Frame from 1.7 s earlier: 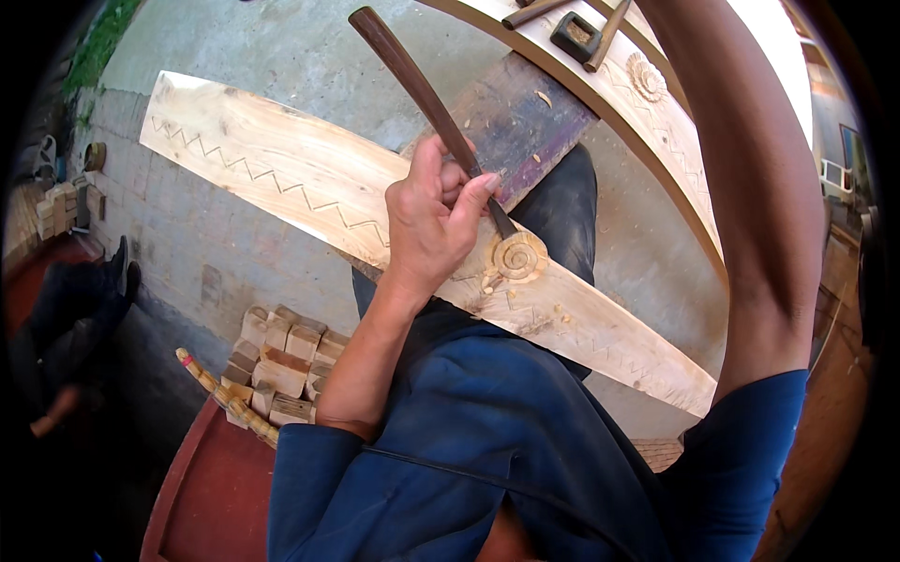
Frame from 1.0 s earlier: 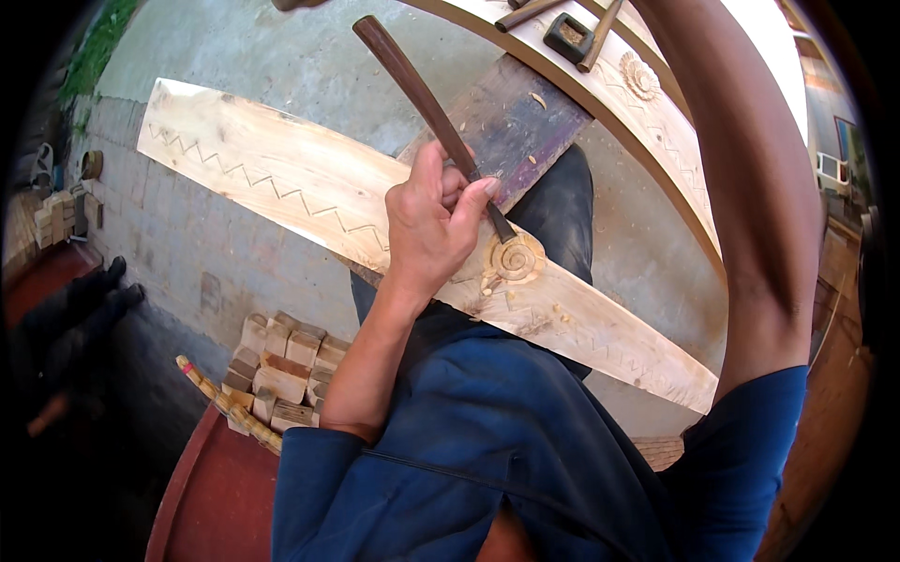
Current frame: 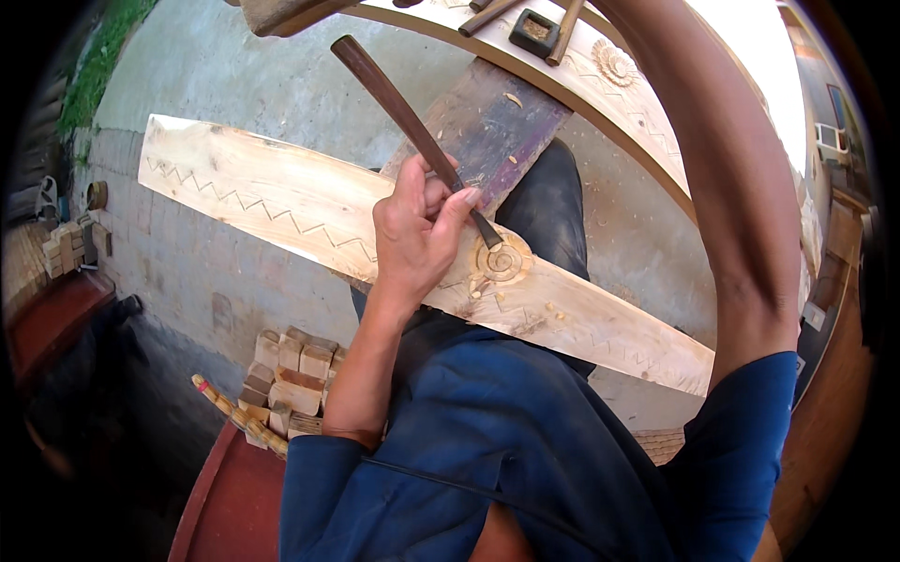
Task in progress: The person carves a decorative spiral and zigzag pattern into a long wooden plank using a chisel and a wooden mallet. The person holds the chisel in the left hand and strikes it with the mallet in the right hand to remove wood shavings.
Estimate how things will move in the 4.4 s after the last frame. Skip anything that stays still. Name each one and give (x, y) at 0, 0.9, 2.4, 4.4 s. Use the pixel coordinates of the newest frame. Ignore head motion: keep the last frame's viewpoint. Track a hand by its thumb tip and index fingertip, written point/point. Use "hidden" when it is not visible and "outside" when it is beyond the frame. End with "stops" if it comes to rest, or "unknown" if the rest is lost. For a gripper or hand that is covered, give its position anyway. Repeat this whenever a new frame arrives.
chisel with dark brown handle: (419, 136) (476, 115) (423, 117) (562, 140)
wooden club mallet: (302, 10) hidden (608, 32) (650, 56)
left hand: (469, 192)/(452, 167) (496, 164)/(491, 137) (452, 151)/(451, 136) (545, 188)/(548, 175)
right hand: outside outside (603, 55)/outside (647, 72)/(648, 14)

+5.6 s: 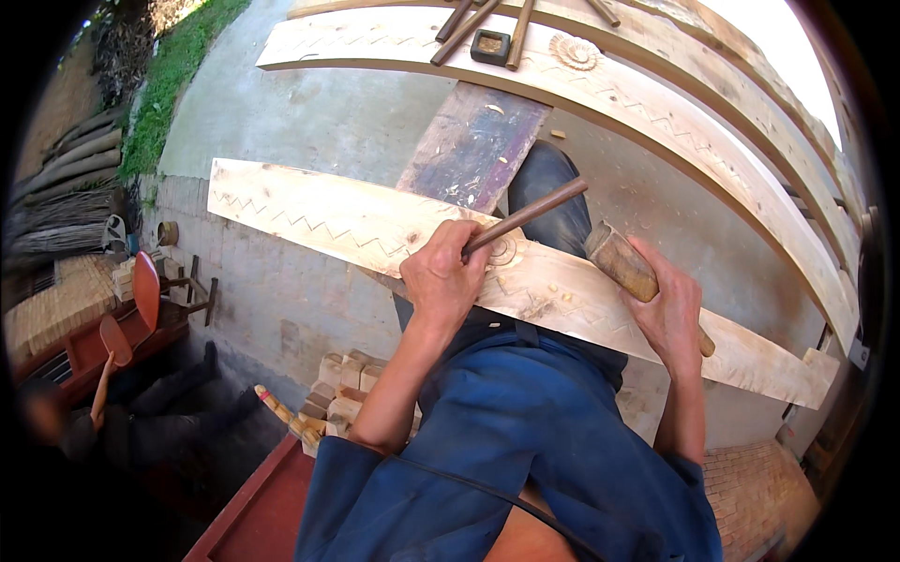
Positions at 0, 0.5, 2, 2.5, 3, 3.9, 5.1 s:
chisel with dark brown handle: (502, 228) (334, 239) (338, 277) (355, 256) (372, 243) (375, 238) (375, 236)
wooden club mallet: (647, 285) (632, 264) (645, 193) (531, 181) (454, 156) (238, 194) (241, 202)
left hand: (484, 241)/(473, 229) (360, 259)/(357, 248) (368, 269)/(371, 254) (399, 249)/(387, 242) (417, 236)/(406, 233) (430, 232)/(415, 230) (415, 225)/(409, 228)
right hand: (628, 289)/(637, 240) (614, 278)/(611, 224) (617, 212)/(639, 149) (508, 205)/(499, 142) (428, 179)/(402, 126) (259, 205)/(243, 200) (255, 228)/(237, 233)

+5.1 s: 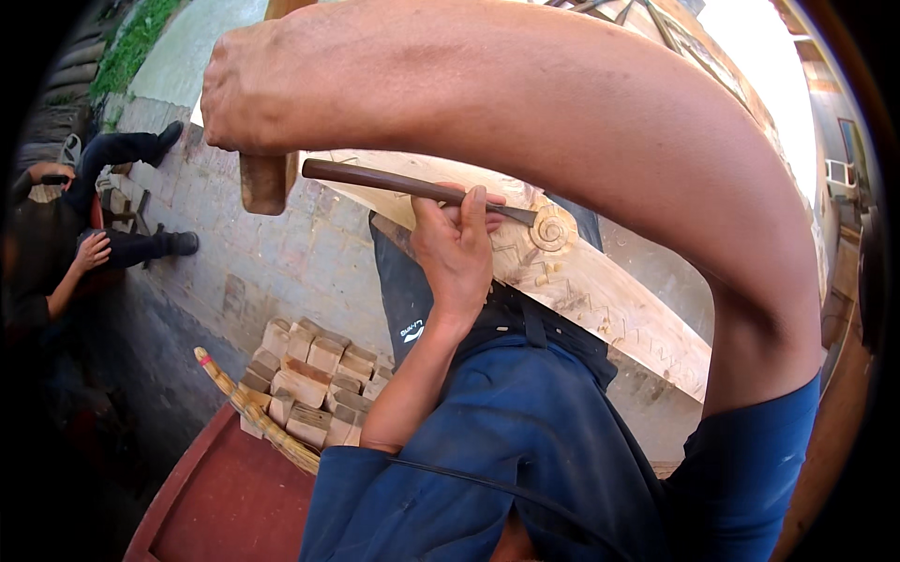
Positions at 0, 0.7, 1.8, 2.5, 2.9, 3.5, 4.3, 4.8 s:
chisel with dark brown handle: (420, 188) (425, 189) (411, 250) (420, 245) (419, 246) hidden hidden hidden
wooden club mallet: (276, 96) (274, 108) (376, 89) (343, 111) (328, 118) (272, 146) (259, 149) (266, 151)
left hand: (477, 187)/(462, 189) (483, 189)/(465, 192) (447, 232)/(433, 232) (462, 230)/(448, 230) (464, 230)/(451, 229) (471, 238)/(454, 231) (470, 238)/(450, 238) (477, 248)/(457, 237)
right hand: (283, 136)/(252, 137) (293, 124)/(256, 130) (327, 116)/(295, 129) (317, 150)/(294, 156) (304, 155)/(282, 162) (260, 232)/(248, 224) (256, 267)/(241, 267) (254, 265)/(238, 270)

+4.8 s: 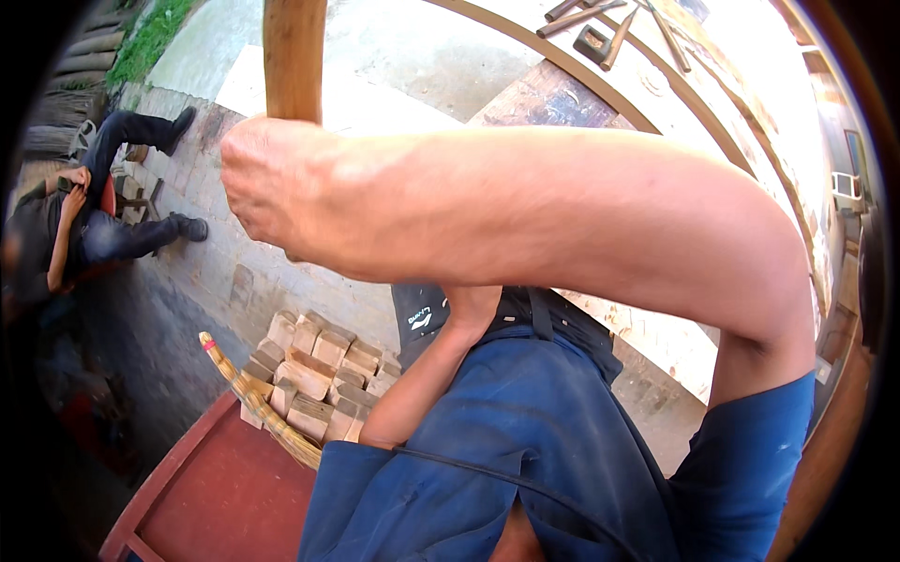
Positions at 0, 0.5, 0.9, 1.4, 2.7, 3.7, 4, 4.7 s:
chisel with dark brown handle: hidden hidden (412, 217) (433, 190) (407, 102) (566, 316) (576, 323) (492, 321)
wooden club mallet: (294, 118) (289, 129) (381, 58) (405, 54) (673, 296) (655, 337) (653, 334) (609, 374)
long pale plank with spiral and zigzag carving: (612, 315) (612, 315) (612, 315) (612, 315) (546, 228) stops
left hand: (488, 229)/(469, 217) (496, 218)/(474, 205) (450, 202)/(441, 205) (482, 183)/(470, 181) (427, 136)/(429, 135) (542, 312)/(561, 292) (553, 324)/(568, 313) (526, 306)/(525, 279)
right hand: (272, 224)/(256, 228) (285, 203)/(262, 211) (345, 79)/(314, 80) (363, 74)/(341, 75) (659, 296)/(685, 265) (637, 339)/(677, 308) (633, 339)/(678, 313) (618, 362)/(617, 332)

